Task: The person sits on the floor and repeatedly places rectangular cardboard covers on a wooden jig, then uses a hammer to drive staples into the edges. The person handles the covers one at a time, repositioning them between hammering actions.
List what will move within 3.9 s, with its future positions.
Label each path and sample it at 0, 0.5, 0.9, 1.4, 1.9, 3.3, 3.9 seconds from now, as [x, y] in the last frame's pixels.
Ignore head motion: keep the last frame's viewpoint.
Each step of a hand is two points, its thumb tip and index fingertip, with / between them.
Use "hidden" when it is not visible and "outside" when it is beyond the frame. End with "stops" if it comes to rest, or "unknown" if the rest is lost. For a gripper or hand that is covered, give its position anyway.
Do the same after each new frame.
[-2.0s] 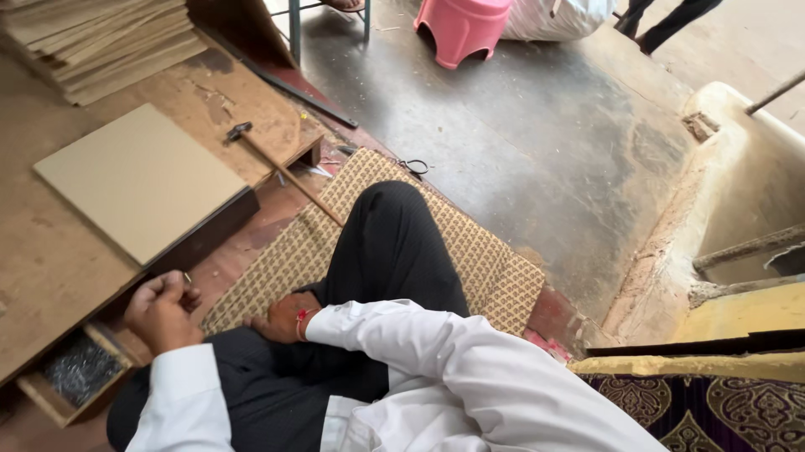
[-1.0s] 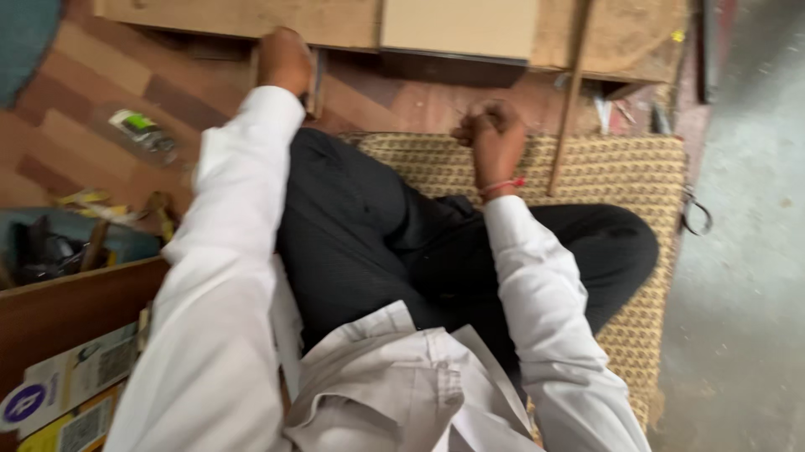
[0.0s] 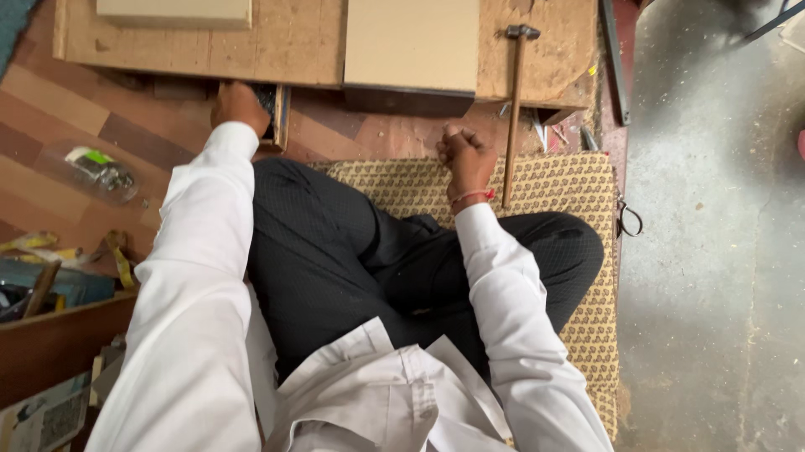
wooden-handled hammer: [516, 107] [516, 107] [516, 107] [516, 107] [516, 107] [497, 113] [457, 127]
left hand: [266, 105]/[255, 99] [351, 67]/[352, 63] [375, 61]/[377, 59] [413, 74]/[416, 74] [415, 71]/[414, 75] [416, 79]/[418, 83] [419, 80]/[419, 83]
right hand: [450, 124]/[449, 126] [428, 89]/[430, 87] [421, 76]/[426, 79] [422, 78]/[425, 82] [425, 84]/[423, 86] [486, 132]/[480, 131] [455, 185]/[464, 155]

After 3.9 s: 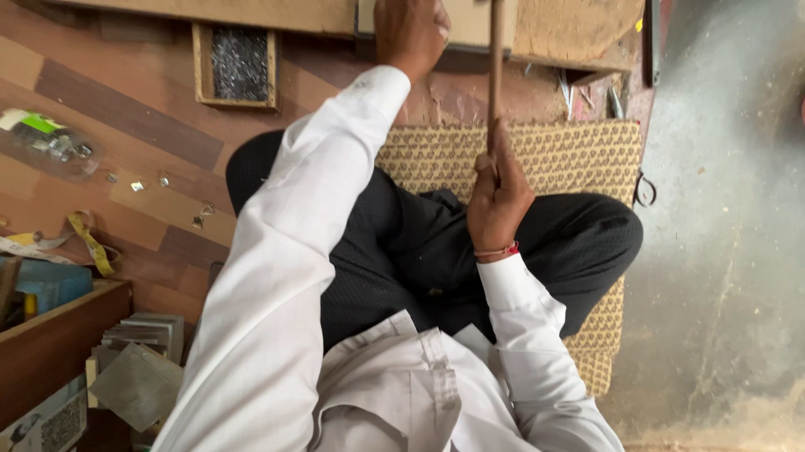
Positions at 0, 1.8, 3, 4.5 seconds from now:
wooden-handled hammer: [496, 94] [515, 100] stops
right hand: [483, 158]/[499, 126] [419, 91]/[411, 84] [480, 52]/[478, 46] [465, 68]/[448, 22]

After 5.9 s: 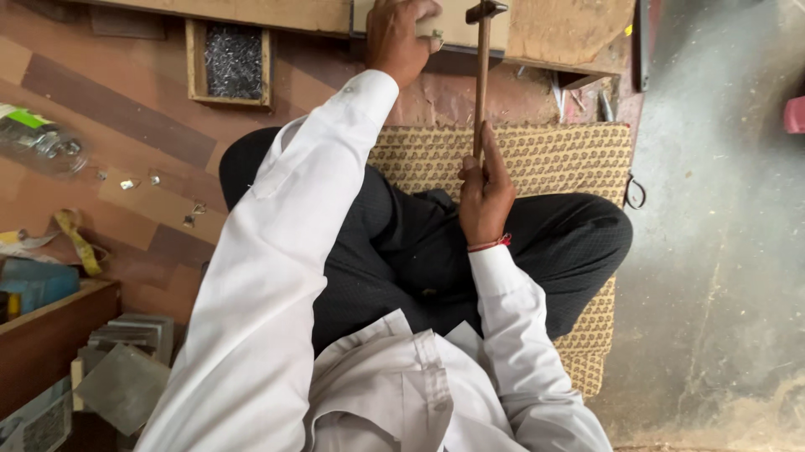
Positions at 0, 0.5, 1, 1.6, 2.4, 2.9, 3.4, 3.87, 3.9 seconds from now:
wooden-handled hammer: [481, 100] [485, 95] [465, 102] [499, 125] stops
left hand: [438, 36]/[435, 19] [435, 35]/[433, 26] [427, 41]/[428, 32] [305, 6]/[311, 1] [223, 57]/[229, 57] [373, 14]/[376, 5] [430, 29]/[426, 31] stops
right hand: [469, 161]/[487, 127] [471, 157]/[491, 126] [462, 157]/[476, 124] [486, 147]/[483, 136] [441, 44]/[434, 57] [435, 45]/[431, 54] [436, 51]/[432, 56] stops

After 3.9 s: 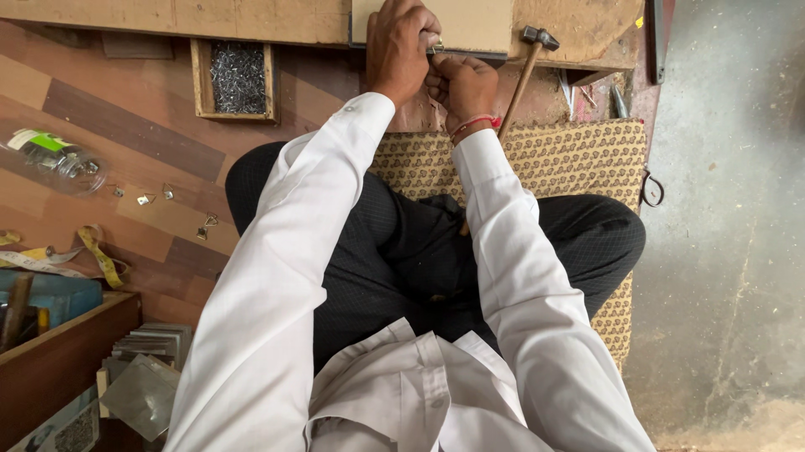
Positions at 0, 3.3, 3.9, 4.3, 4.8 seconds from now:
wooden-handled hammer: [506, 124] [470, 112] [524, 113] [490, 135] [490, 135]
rectangular tan cardboard cover: [453, 19] [453, 19] [431, 8] outside [753, 124]
right hand: [440, 55]/[436, 58] [480, 170]/[482, 134] [507, 140]/[517, 115] [523, 123]/[542, 110] [587, 148]/[578, 136]

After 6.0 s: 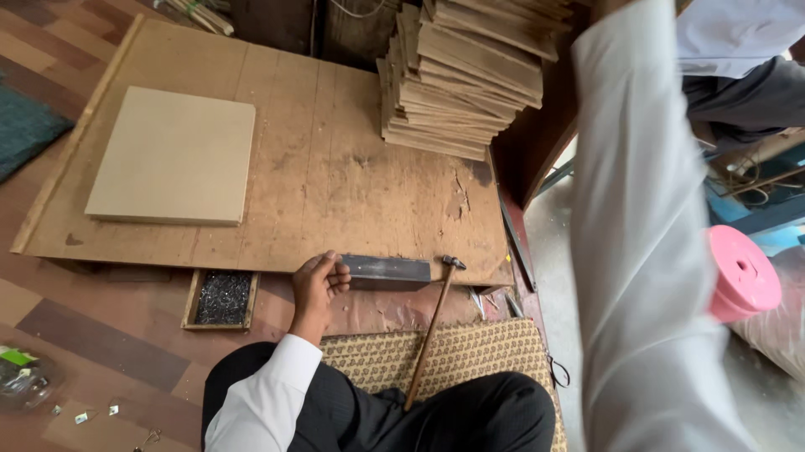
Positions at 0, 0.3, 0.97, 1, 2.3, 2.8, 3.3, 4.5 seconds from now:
wooden-handled hammer: [433, 326] [433, 326] [453, 298] stops
rectangular tan cardboard cover: [175, 153] [175, 153] [175, 186] [175, 187] [377, 217] [373, 230] [374, 232] [377, 245]
small metal hanger clip: [113, 409] [113, 409] [113, 409] [113, 409] [113, 409] [113, 409] [113, 409] [79, 426]
left hand: [330, 254]/[338, 260] [330, 253]/[334, 255] [241, 205]/[174, 219] [239, 205]/[181, 217] [315, 261]/[325, 255] [326, 280]/[320, 261] [329, 275]/[322, 261] [66, 421]/[71, 410]
right hand: [598, 24]/[603, 20] [512, 105]/[511, 95] [446, 325]/[457, 306] [447, 323]/[457, 305] [441, 308]/[458, 293] [406, 290]/[423, 266] [403, 295]/[418, 267] [363, 357]/[364, 340]

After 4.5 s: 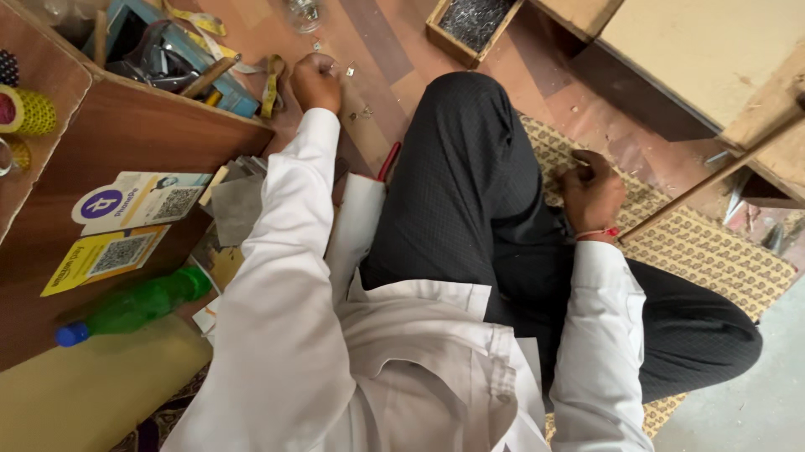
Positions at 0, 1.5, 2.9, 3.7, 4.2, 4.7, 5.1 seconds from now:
rectangular tan cardboard cover: [698, 44] [698, 44] [698, 44] [698, 44] [706, 25] [706, 30] [688, 38]
small metal hanger clip: [335, 69] [592, 137] hidden [641, 148] [696, 123] [679, 123] [691, 127]
left hand: [327, 61]/[333, 54] [587, 122]/[585, 115] [467, 34]/[466, 22] [492, 5]/[490, 10] [605, 40]/[604, 45] [611, 18]/[611, 19] [588, 11]/[600, 11]
right hand: [564, 167]/[577, 151] [597, 133]/[601, 126] [628, 151]/[622, 155] [636, 146]/[628, 150] [695, 120]/[691, 126] [679, 124]/[673, 126] [692, 122]/[688, 126]

